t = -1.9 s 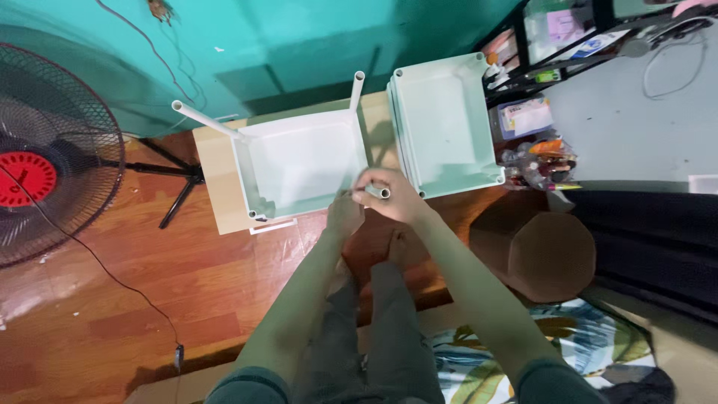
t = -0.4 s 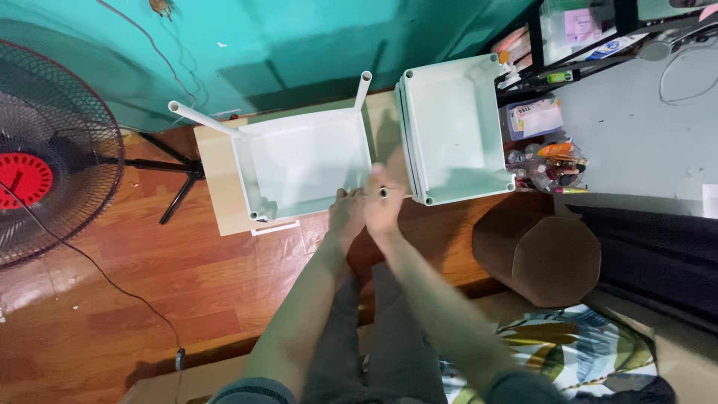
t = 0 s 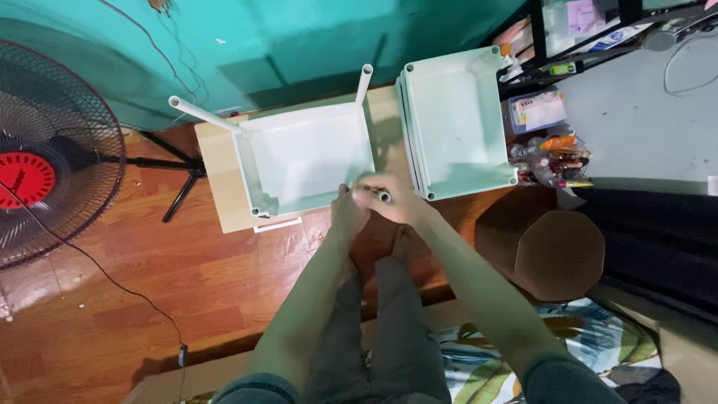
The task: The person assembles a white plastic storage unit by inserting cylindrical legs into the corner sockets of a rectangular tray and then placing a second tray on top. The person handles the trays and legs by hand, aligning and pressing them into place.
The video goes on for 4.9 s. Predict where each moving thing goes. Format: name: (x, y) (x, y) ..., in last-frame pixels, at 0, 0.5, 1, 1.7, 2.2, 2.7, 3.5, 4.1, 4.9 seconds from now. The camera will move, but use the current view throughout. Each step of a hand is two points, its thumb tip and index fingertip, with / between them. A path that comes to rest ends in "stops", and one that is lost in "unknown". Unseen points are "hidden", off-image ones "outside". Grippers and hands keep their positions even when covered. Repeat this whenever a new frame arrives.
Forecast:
white plastic tube leg: (380, 195) (376, 197) (385, 185) (374, 203) (382, 191) (392, 185) (378, 202) (374, 203) (376, 193)
right hand: (354, 193)/(366, 203) (353, 191)/(361, 189) (366, 161)/(371, 179) (354, 194)/(362, 188) (364, 169)/(366, 186) (381, 163)/(375, 173) (354, 198)/(350, 178) (350, 203)/(357, 192) (354, 186)/(360, 200)

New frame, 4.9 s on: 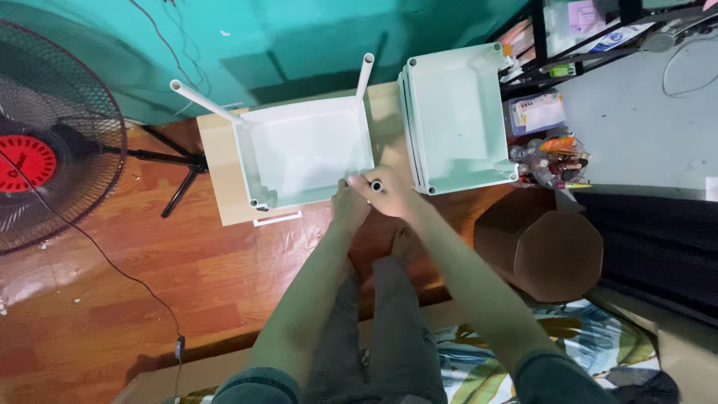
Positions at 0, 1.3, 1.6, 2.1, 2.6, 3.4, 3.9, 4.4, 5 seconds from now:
white plastic tube leg: (376, 186) (386, 180) (400, 174) (393, 173) (366, 182) (371, 186) stops
white plastic tube leg: hidden hidden hidden hidden hidden hidden (428, 122) (435, 110) (367, 212)
left hand: (367, 197)/(366, 185) (366, 194)/(363, 185) (368, 195)/(364, 184) (366, 193)/(365, 183) (355, 199)/(349, 182) (394, 210)/(398, 211) (417, 182)/(416, 179) (413, 174)/(410, 170) (349, 233)/(352, 209)
right hand: (354, 178)/(360, 193) (363, 169)/(367, 182) (393, 154)/(385, 164) (385, 150)/(377, 166) (365, 204)/(389, 168) (451, 191)/(444, 192) (442, 155)/(445, 150) (440, 147)/(449, 145) (434, 216)/(422, 200)

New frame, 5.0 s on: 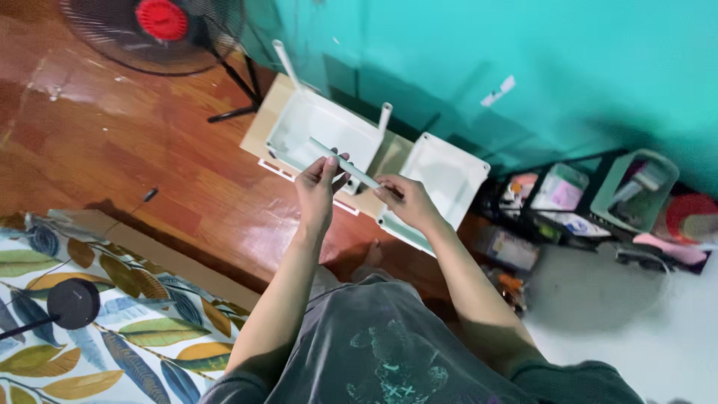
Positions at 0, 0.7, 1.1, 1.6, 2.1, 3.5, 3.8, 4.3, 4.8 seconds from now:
white plastic tube leg: (346, 165) (292, 171) (296, 173) (301, 175) (302, 178) (260, 156) (267, 133) (277, 127) (251, 115)
left hand: (331, 159)/(340, 155) (254, 171)/(260, 173) (260, 177)/(261, 167) (260, 173)/(264, 163) (267, 180)/(270, 168) (215, 157)/(234, 161) (209, 150)/(230, 153) (259, 144)/(240, 115) (262, 142)/(257, 121)
right hand: (377, 192)/(377, 184) (342, 170)/(342, 168) (337, 177)/(342, 166) (343, 176)/(347, 163) (348, 176)/(358, 160) (254, 153)/(258, 151) (265, 126)/(272, 127) (274, 124)/(280, 125) (246, 115)/(249, 114)

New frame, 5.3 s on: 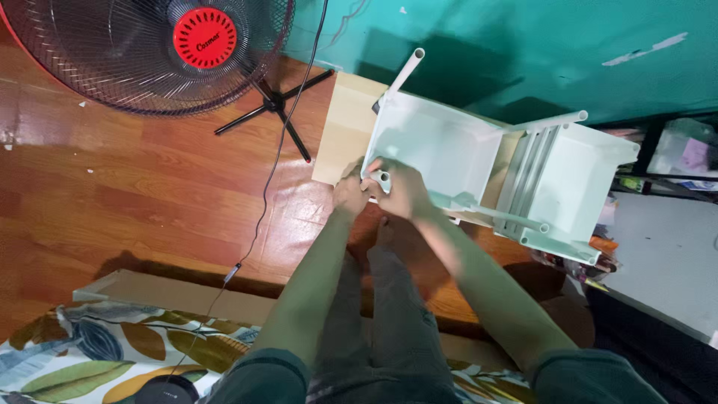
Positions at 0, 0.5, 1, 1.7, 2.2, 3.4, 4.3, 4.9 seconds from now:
left hand: (372, 188)/(363, 173) (369, 180)/(363, 171) (369, 181)/(362, 169) (371, 173)/(366, 157) (370, 180)/(364, 170) (370, 180)/(364, 170) (374, 179)/(366, 167) (371, 182)/(363, 172)
right hand: (364, 180)/(367, 169) (377, 149)/(370, 173) (353, 151)/(358, 174) (377, 142)/(365, 166) (358, 146)/(362, 173) (358, 149)/(364, 172) (354, 161)/(361, 170) (357, 157)/(364, 172)

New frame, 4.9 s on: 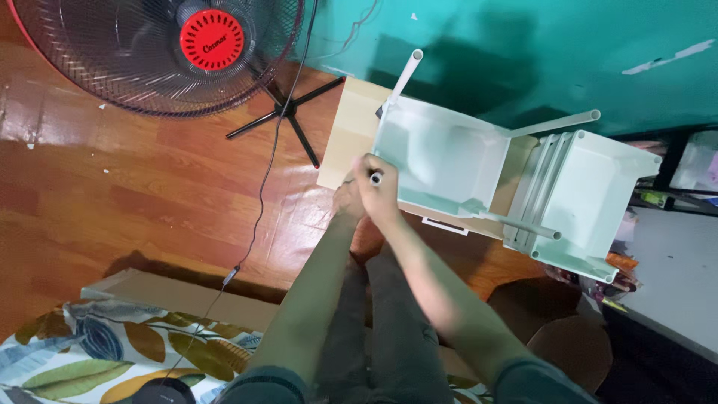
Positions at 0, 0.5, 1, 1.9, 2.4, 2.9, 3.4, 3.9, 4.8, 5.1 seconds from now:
white plastic tube leg: (376, 178) (394, 171) (377, 177) (391, 173) (379, 180) (381, 187) (376, 186) (396, 175) (370, 172) (349, 174)
left hand: (374, 187)/(367, 177) (371, 185)/(366, 167) (374, 185)/(368, 172) (372, 185)/(367, 175) (372, 183)/(367, 179) (372, 188)/(368, 180) (372, 184)/(367, 179) (374, 184)/(367, 173) (373, 181)/(365, 166) (363, 197)/(348, 171)
right hand: (357, 161)/(365, 177) (383, 146)/(371, 171) (361, 154)/(360, 175) (371, 154)/(368, 168) (360, 156)/(360, 177) (350, 176)/(358, 192) (349, 166)/(357, 169) (379, 152)/(372, 170) (347, 157)/(359, 155) (373, 196)/(413, 165)

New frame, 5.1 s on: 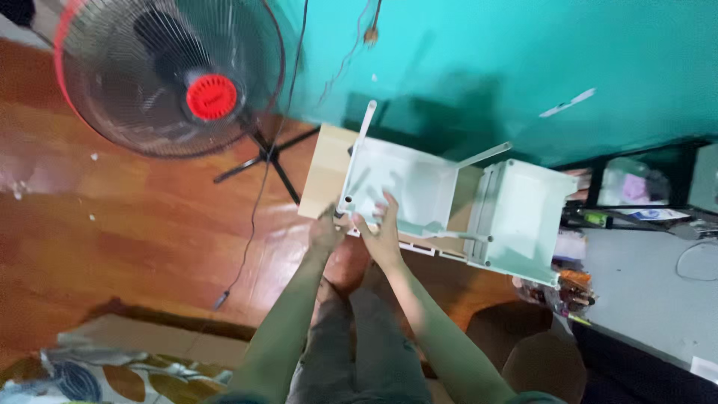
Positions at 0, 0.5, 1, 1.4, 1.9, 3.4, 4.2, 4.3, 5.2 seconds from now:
white rectangular plastic tray: (527, 221) (527, 221) (527, 221) (527, 221) (527, 221) (556, 217) (634, 217) (662, 201) (587, 214)
left hand: (349, 225)/(335, 203) (340, 262)/(344, 259) (429, 286)/(433, 290) (502, 325)/(500, 336) (516, 321)/(517, 326) (537, 240)/(527, 229) (598, 224)/(583, 215) (621, 210)/(591, 202) (531, 293)/(509, 266)
right hand: (356, 220)/(386, 193) (402, 264)/(402, 253) (494, 307)/(487, 302) (590, 357)/(577, 350) (622, 338)/(609, 332) (591, 248)/(591, 242) (663, 245)/(656, 237) (686, 235)/(680, 225) outside/(708, 201)

